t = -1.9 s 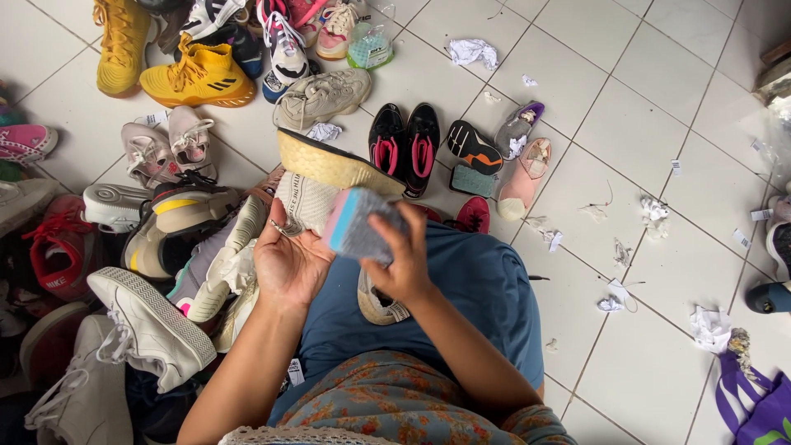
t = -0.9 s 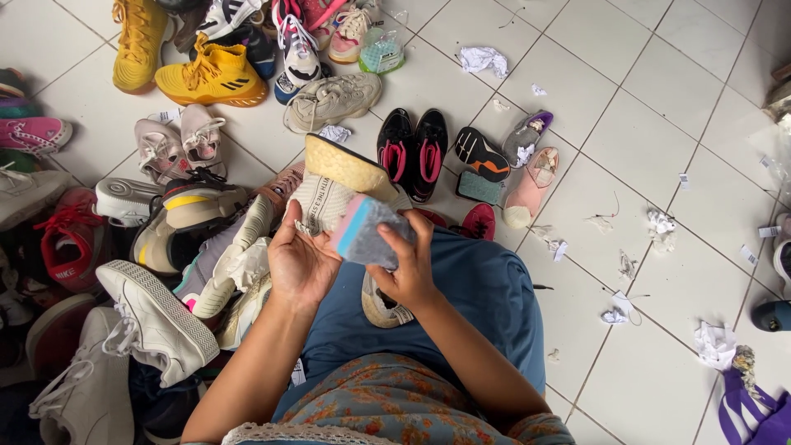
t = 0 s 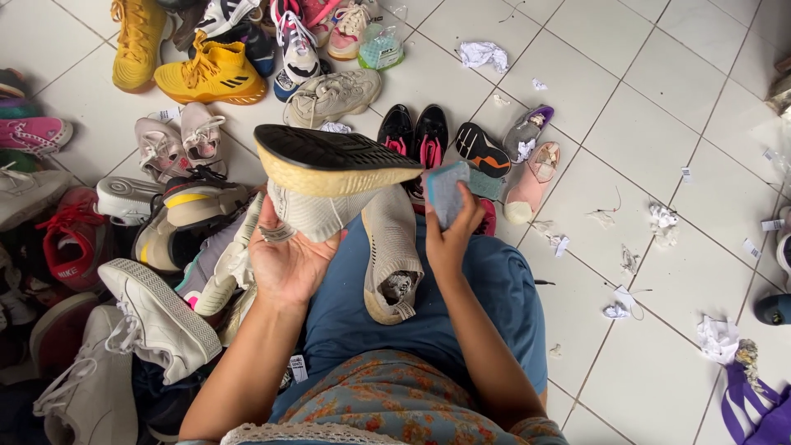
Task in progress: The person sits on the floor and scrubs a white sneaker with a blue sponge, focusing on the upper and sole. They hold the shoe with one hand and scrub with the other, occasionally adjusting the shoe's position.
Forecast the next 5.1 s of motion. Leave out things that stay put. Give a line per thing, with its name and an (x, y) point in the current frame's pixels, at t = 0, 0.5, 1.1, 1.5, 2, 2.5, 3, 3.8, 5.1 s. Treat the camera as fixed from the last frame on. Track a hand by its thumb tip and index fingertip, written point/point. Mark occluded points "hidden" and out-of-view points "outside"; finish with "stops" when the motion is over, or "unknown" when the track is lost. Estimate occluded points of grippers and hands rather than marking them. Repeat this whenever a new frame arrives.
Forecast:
white knit sneaker with cream sole: (326, 177) (328, 209) (372, 241) (384, 254) (392, 250) (395, 250) (393, 250) (395, 248) (397, 245)
blue, grey and pink sponge: (445, 192) (433, 198) (409, 216) (407, 215) (427, 185) (429, 182) (436, 202) (451, 213) (453, 211)
left hand: (269, 196)/(302, 183) (284, 216)/(302, 200) (373, 279)/(346, 289) (374, 296)/(341, 305) (381, 308)/(345, 303) (380, 310)/(346, 307) (382, 308)/(347, 302) (385, 305)/(348, 301) (392, 309)/(352, 303)
right hand: (431, 209)/(458, 186) (429, 221)/(451, 185) (407, 245)/(412, 198) (406, 238)/(408, 199) (430, 208)/(429, 171) (430, 208)/(427, 168) (437, 227)/(440, 187) (447, 231)/(464, 203) (444, 221)/(469, 199)

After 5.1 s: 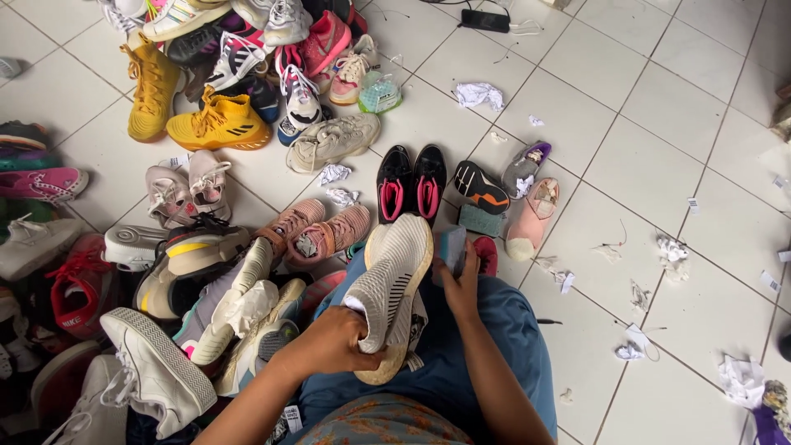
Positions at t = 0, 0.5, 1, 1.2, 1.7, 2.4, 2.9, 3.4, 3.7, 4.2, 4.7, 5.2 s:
white knit sneaker with cream sole: (391, 290) (394, 290) (395, 290) (396, 290) (394, 289) (388, 292) (403, 299) (411, 289) (412, 295) (421, 303) (426, 312) (427, 310)
blue, grey and pink sponge: (450, 251) (445, 255) (443, 255) (442, 258) (440, 256) (451, 253) (438, 260) (466, 244) (452, 248) (426, 266) (413, 270) (416, 262)
left hand: (386, 357)/(344, 353) (393, 357)/(351, 341) (389, 357)/(349, 337) (389, 357)/(349, 336) (388, 356)/(349, 336) (393, 359)/(366, 342) (381, 361)/(368, 349) (360, 344)/(360, 328) (355, 340)/(363, 324) (356, 323)/(365, 326) stops
right hand: (441, 261)/(466, 238) (441, 259)/(452, 244) (438, 261)/(451, 247) (436, 264)/(449, 248) (433, 269)/(448, 248) (448, 260)/(467, 241) (435, 282)/(439, 246) (470, 266)/(466, 231) (455, 272)/(451, 233) (433, 282)/(420, 248) (418, 286)/(415, 259) (420, 272)/(419, 246)

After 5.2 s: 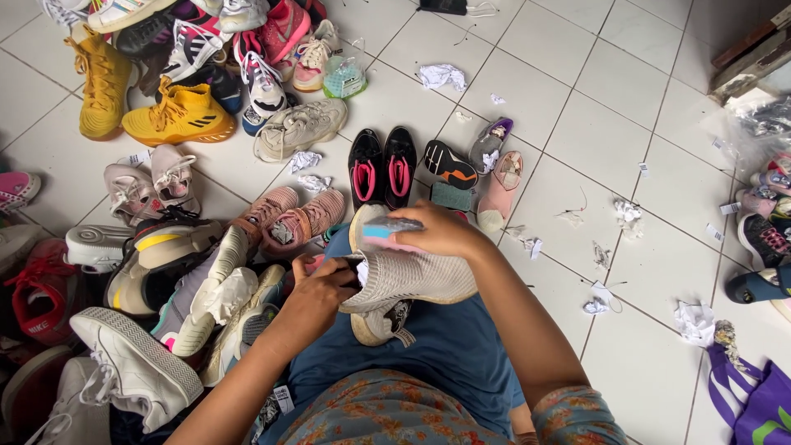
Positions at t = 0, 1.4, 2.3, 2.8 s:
white knit sneaker with cream sole: (405, 277) (378, 243) (374, 228) (364, 211)
blue, grey and pink sponge: (391, 230) (414, 222) (428, 225) (416, 245)
left hand: (337, 291)/(349, 301) (371, 274)/(352, 286) (364, 262)/(344, 284) (364, 232)/(375, 244)
right hand: (396, 238)/(393, 216) (409, 246)/(429, 211) (425, 249)/(435, 209) (411, 276)/(421, 232)

